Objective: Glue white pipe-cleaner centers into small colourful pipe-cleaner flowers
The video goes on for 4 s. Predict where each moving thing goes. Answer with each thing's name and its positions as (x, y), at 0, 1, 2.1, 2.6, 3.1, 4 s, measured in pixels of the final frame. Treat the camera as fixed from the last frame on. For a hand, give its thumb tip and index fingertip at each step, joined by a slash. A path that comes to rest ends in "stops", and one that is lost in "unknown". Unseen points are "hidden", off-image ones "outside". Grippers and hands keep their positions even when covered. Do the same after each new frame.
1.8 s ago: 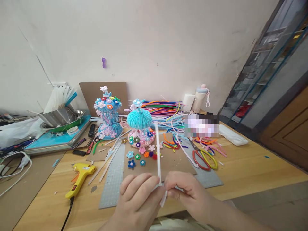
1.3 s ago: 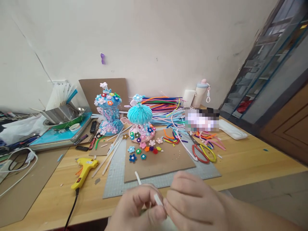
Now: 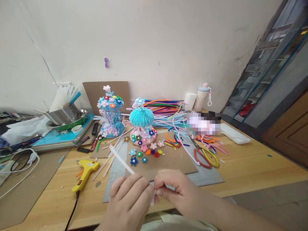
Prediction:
long white pipe cleaner: (130, 169) (151, 188) (189, 177) (204, 165) (181, 132) (212, 142)
scissors with red and yellow handles: (200, 151) (200, 151) (200, 151) (208, 149) (215, 163) hidden
left hand: (147, 193)/(154, 192) (158, 148)/(154, 150) (163, 164)/(161, 168) (164, 161)/(160, 168) (164, 152)/(165, 155) (184, 154)/(183, 160)
right hand: (155, 189)/(158, 198) (161, 153)/(159, 146) (185, 157)/(184, 157) (207, 153)/(207, 149) (206, 167)/(211, 167) unknown

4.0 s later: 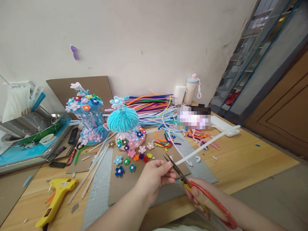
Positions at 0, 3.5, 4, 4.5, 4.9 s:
left hand: (174, 162)/(173, 169) (101, 211)/(102, 214) (102, 213)/(102, 211) stops

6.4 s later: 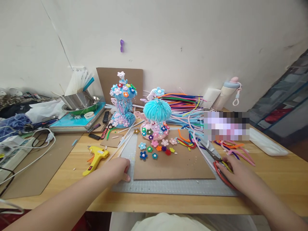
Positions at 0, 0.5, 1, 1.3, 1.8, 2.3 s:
small white pipe-cleaner flower center: hidden hidden hidden (151, 157) (160, 157) (161, 156)
scissors with red and yellow handles: (219, 162) (219, 162) (214, 157) (210, 152) stops
left hand: (127, 180)/(124, 176) (127, 179)/(125, 179) (133, 175)/(130, 179) (153, 157)/(152, 156) (161, 156)/(158, 156) (163, 155)/(160, 156)
right hand: (217, 163)/(220, 163) (218, 162)/(221, 163) (195, 157)/(195, 159) (161, 161)/(160, 161) (163, 158)/(162, 160) (165, 158)/(164, 159)

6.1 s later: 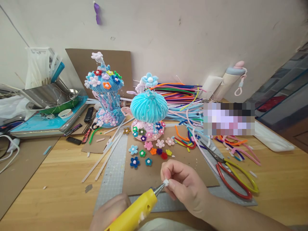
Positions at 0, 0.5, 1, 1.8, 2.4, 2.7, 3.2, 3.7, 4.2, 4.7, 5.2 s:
small white pipe-cleaner flower center: (166, 183) (167, 183) (189, 144) (176, 149) (169, 162) (168, 165) (166, 167) (164, 166) (162, 165) stops
small orange pipe-cleaner flower: (154, 151) (154, 151) (154, 151) (161, 151) (163, 164) (162, 165) (162, 167) (162, 168) (162, 164) stops
right hand: (163, 180)/(169, 182) (164, 180)/(170, 182) (187, 143)/(189, 149) (175, 148)/(177, 152) (167, 161)/(168, 163) (171, 167)/(173, 168) (171, 168)/(171, 173) (168, 168)/(169, 175) (171, 161)/(170, 165) (165, 164)/(165, 171) (165, 167)/(167, 172)

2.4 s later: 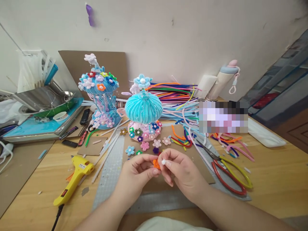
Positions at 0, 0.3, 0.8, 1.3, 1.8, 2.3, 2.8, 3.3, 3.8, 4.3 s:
small white pipe-cleaner flower center: (164, 162) (162, 165) (160, 167) (158, 166) (156, 165) (156, 166) (156, 166) hidden hidden hidden
left hand: (160, 169)/(158, 160) (157, 172)/(157, 163) (158, 172)/(161, 164) (158, 173)/(163, 163) (158, 171)/(155, 162) (159, 167)/(155, 163) (160, 167)/(157, 166) (161, 168)/(157, 169) (162, 168)/(158, 172) (157, 163)/(154, 168)
right hand: (162, 161)/(162, 163) (166, 167)/(167, 168) (166, 168)/(165, 173) (163, 168)/(164, 175) (166, 161)/(164, 165) (160, 164)/(160, 171) (160, 167)/(163, 172) (160, 168)/(162, 174) (160, 169)/(163, 174) (161, 166)/(157, 166)

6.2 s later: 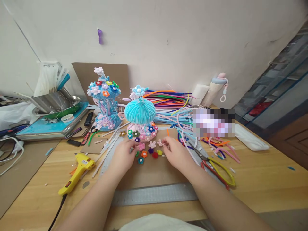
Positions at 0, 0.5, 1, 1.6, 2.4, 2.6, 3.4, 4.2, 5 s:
long white pipe cleaner: hidden (197, 131) (196, 129) (220, 132) (202, 137) (202, 136) (232, 133) (175, 174) (185, 169)
scissors with red and yellow handles: (207, 161) (207, 161) (207, 161) (202, 165) (195, 170) (193, 169) (200, 173) (200, 173) hidden
left hand: (139, 148)/(142, 148) (125, 144)/(117, 133) (129, 148)/(127, 138) (213, 183)/(209, 172) (195, 178)/(195, 177) (190, 176)/(194, 179) (187, 163)/(190, 166) (129, 196)/(131, 202) (136, 184)/(141, 175)
right hand: (166, 146)/(163, 145) (203, 138)/(196, 140) (196, 137)/(190, 137) (201, 141)/(200, 137) (192, 144)/(190, 143) (192, 144)/(190, 143) (202, 161)/(200, 158) (148, 199)/(142, 196) (209, 154)/(200, 171)

